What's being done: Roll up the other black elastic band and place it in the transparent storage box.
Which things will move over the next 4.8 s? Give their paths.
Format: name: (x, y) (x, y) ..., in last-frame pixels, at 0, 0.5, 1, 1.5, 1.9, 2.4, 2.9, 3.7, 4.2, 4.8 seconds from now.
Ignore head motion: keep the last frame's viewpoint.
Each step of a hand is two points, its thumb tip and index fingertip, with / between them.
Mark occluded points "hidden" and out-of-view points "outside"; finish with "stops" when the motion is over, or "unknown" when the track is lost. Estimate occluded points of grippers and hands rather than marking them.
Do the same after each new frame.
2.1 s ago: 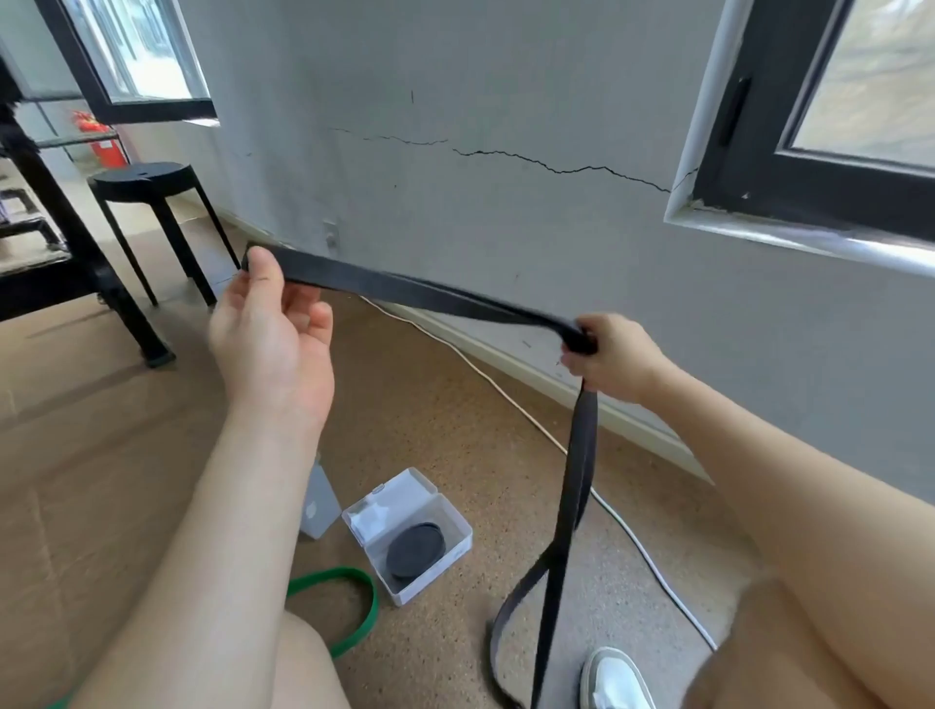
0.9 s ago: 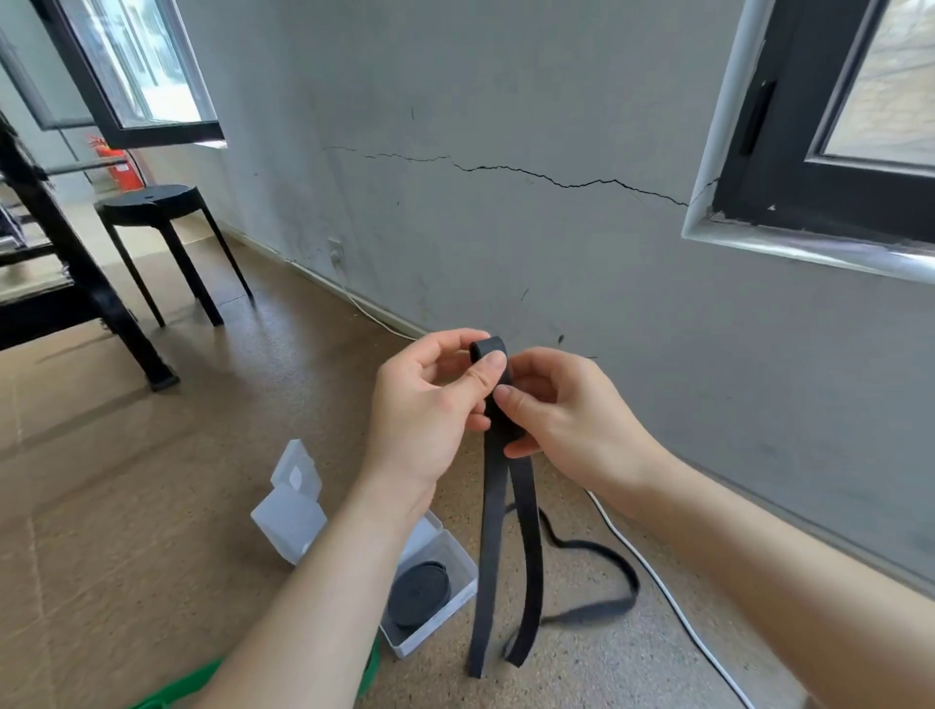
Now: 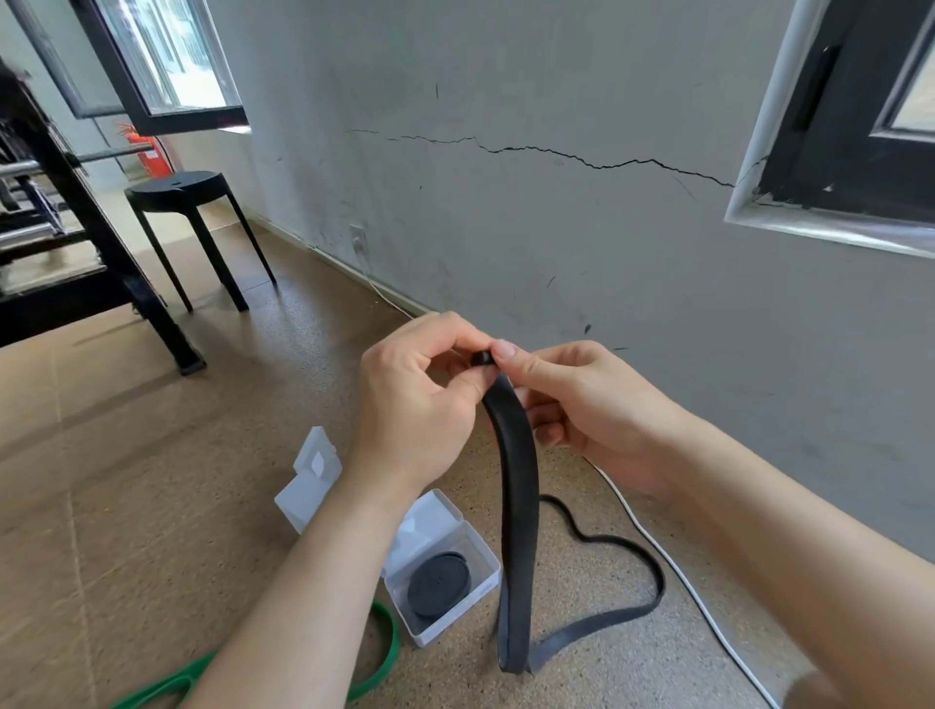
black elastic band: (516, 446) (550, 447) (522, 463) (515, 461) (527, 462) (540, 460) (523, 421) (514, 431) (512, 387) (480, 402)
left hand: (490, 363)/(500, 356) (523, 409)/(529, 358) (499, 423)/(519, 399) (512, 431)/(525, 380) (512, 432)/(521, 397) (503, 433)/(509, 415) (524, 409)/(539, 383) (488, 428)/(494, 386) (503, 373)/(517, 356) (480, 377)/(471, 363)
right hand: (488, 352)/(494, 406) (501, 392)/(508, 422) (491, 417)/(489, 430) (491, 392)/(474, 418) (488, 400)/(493, 440) (469, 409)/(484, 430) (506, 372)/(531, 349) (478, 375)/(477, 446) (505, 332)/(496, 408) (457, 442)/(464, 396)

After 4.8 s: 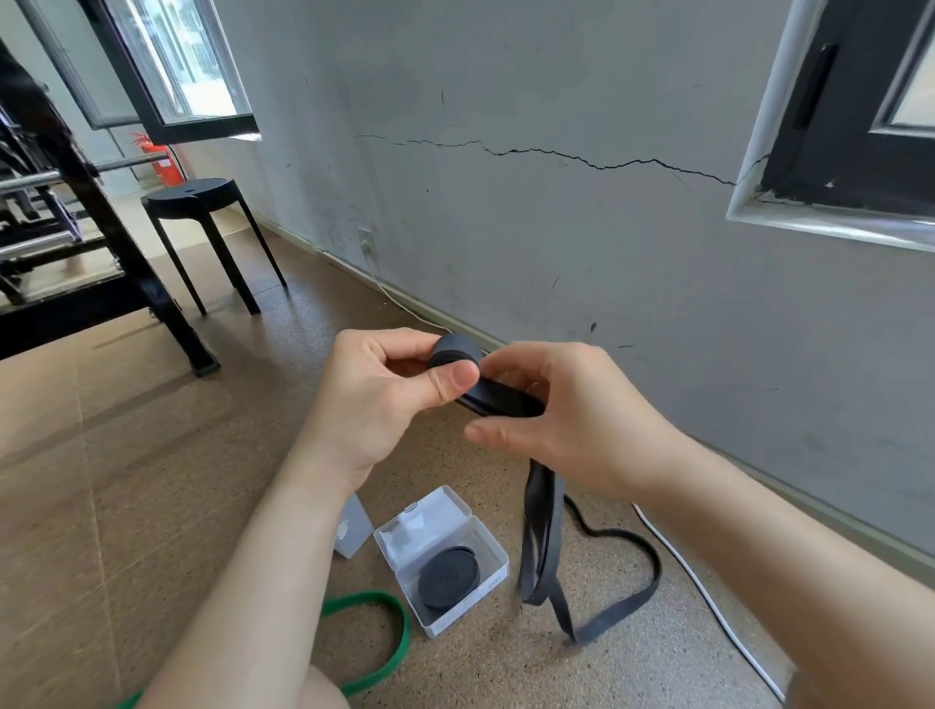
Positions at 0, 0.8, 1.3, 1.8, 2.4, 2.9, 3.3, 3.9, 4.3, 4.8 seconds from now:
black elastic band: (485, 392) (515, 434) (516, 363) (503, 375) (515, 398) (511, 361) (496, 382) (525, 351) (492, 373) (511, 410)
left hand: (485, 367)/(477, 355) (497, 428)/(502, 407) (532, 365)/(532, 367) (516, 378)/(511, 375) (515, 404)/(523, 374) (530, 374)/(513, 377) (507, 403)/(502, 381) (563, 377)/(555, 363) (507, 394)/(499, 376) (509, 420)/(503, 401)
right hand: (464, 430)/(470, 387) (465, 391)/(495, 381) (527, 336)/(526, 337) (498, 445)/(492, 404) (500, 372)/(513, 430) (526, 331)/(505, 406) (511, 438)/(502, 382) (548, 326)/(542, 327) (500, 452)/(504, 390) (505, 374)/(520, 370)

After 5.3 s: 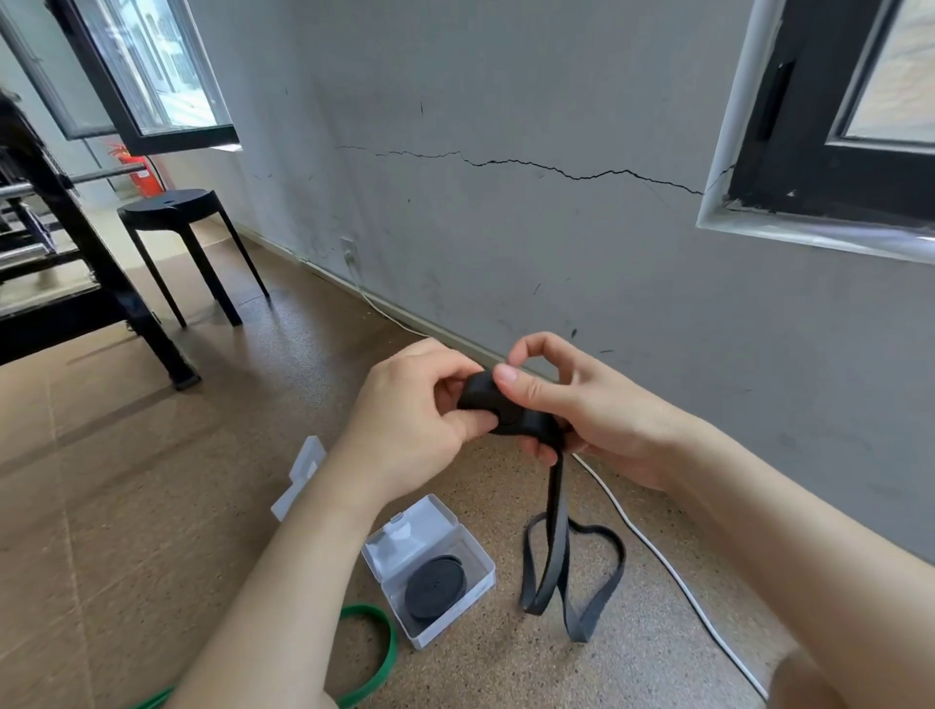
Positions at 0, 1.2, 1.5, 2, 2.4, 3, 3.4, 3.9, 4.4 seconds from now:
black elastic band: (497, 405) (474, 388) (496, 384) (488, 377) (500, 419) (511, 358) (489, 391) (505, 357) (498, 360)
left hand: (487, 413)/(488, 384) (472, 399)/(474, 378) (497, 393)/(496, 370) (495, 397)/(495, 385) (498, 434)/(493, 420) (521, 375)/(529, 371) (481, 409)/(488, 386) (511, 379)/(510, 357) (507, 388)/(509, 380)
right hand: (496, 371)/(509, 373) (501, 369)/(512, 422) (504, 358)/(508, 417) (515, 340)/(485, 397) (504, 379)/(514, 401) (534, 338)/(488, 349) (513, 352)/(514, 385) (528, 323)/(525, 346) (523, 338)/(498, 369)

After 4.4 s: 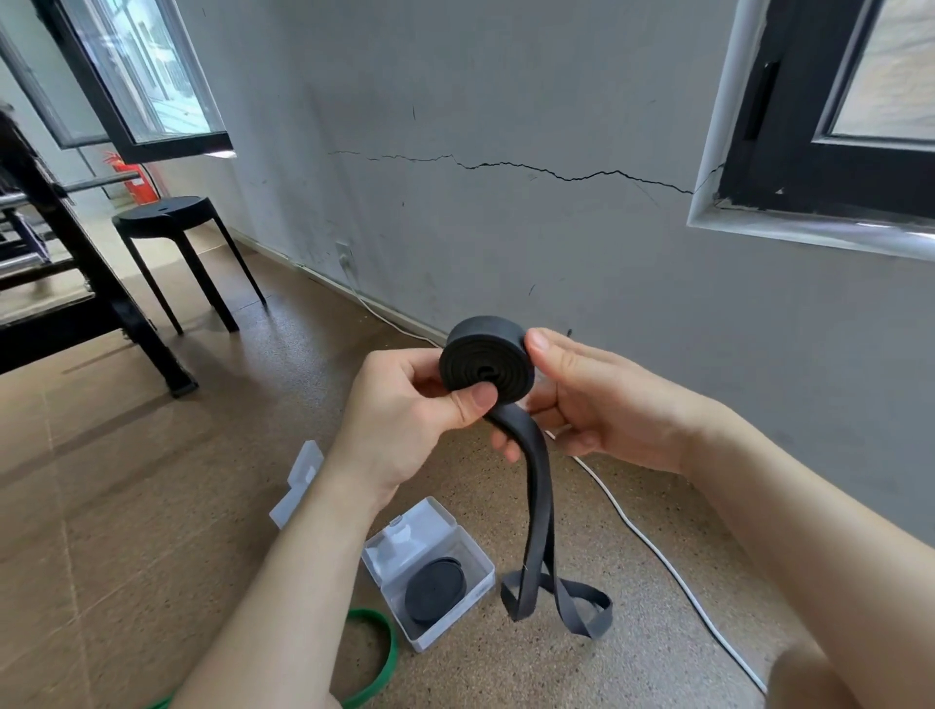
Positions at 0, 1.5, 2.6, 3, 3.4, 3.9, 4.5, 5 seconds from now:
black elastic band: (488, 363) (493, 354) (501, 358) (482, 383) (488, 399) (508, 358) (470, 358) (483, 392)
left hand: (497, 390)/(499, 381) (488, 386)/(493, 378) (502, 381)/(498, 388) (473, 403)/(470, 386) (475, 414)/(475, 391) (510, 397)/(513, 360) (456, 384)/(467, 347) (463, 401)/(482, 365)
right hand: (511, 340)/(489, 371) (531, 326)/(451, 384) (543, 323)/(470, 362) (523, 364)/(515, 371) (512, 369)/(501, 380) (555, 335)/(476, 335) (513, 429)/(492, 379) (505, 355)/(488, 382)

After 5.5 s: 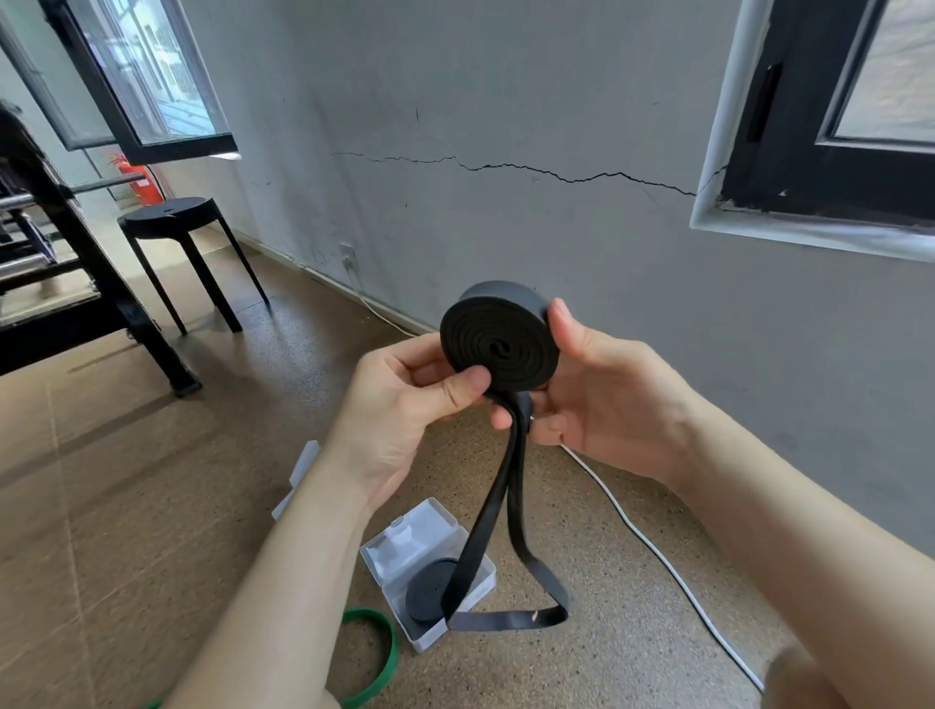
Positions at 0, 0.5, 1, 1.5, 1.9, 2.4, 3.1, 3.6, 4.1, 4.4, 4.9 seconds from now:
black elastic band: (500, 339) (513, 406) (523, 422) (511, 374) (527, 446) (526, 416) (523, 403) (524, 442) (529, 408) (526, 378) (518, 429)
left hand: (498, 382)/(493, 349) (489, 426)/(496, 394) (499, 438)/(500, 396) (487, 394)/(490, 366) (507, 433)/(506, 427) (504, 415)/(505, 386) (492, 410)/(493, 371) (503, 428)/(524, 397) (502, 407)/(476, 394) (493, 393)/(468, 380) (490, 424)/(483, 396)
right hand: (538, 310)/(468, 333) (556, 402)/(521, 365) (521, 408)/(529, 403) (534, 364)/(529, 373) (510, 431)/(511, 413) (526, 391)/(529, 383) (524, 388)/(533, 380) (504, 425)/(507, 400) (527, 389)/(532, 372) (542, 358)/(550, 348) (509, 407)/(491, 361)

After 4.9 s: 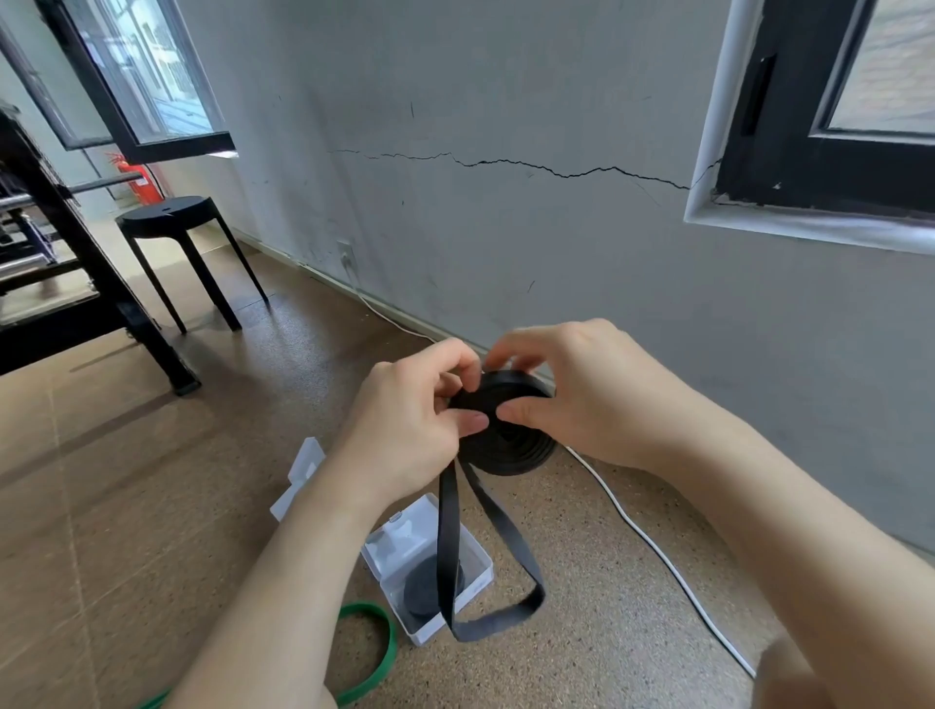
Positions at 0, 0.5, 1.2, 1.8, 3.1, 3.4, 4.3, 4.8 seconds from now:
black elastic band: (505, 422) (500, 398) (500, 351) (482, 403) (495, 363) (501, 399) (509, 388) (504, 387)
left hand: (479, 418)/(470, 390) (477, 385)/(442, 379) (463, 364)/(434, 357) (469, 401)/(441, 370) (472, 374)/(434, 361) (494, 402)/(447, 375) (489, 399)/(438, 379) (476, 393)/(460, 374)
right hand: (496, 400)/(479, 355) (496, 384)/(505, 347) (517, 326)/(536, 303) (480, 403)/(453, 338) (507, 343)/(500, 299) (495, 376)/(493, 328) (512, 368)/(512, 338) (507, 368)/(506, 341)

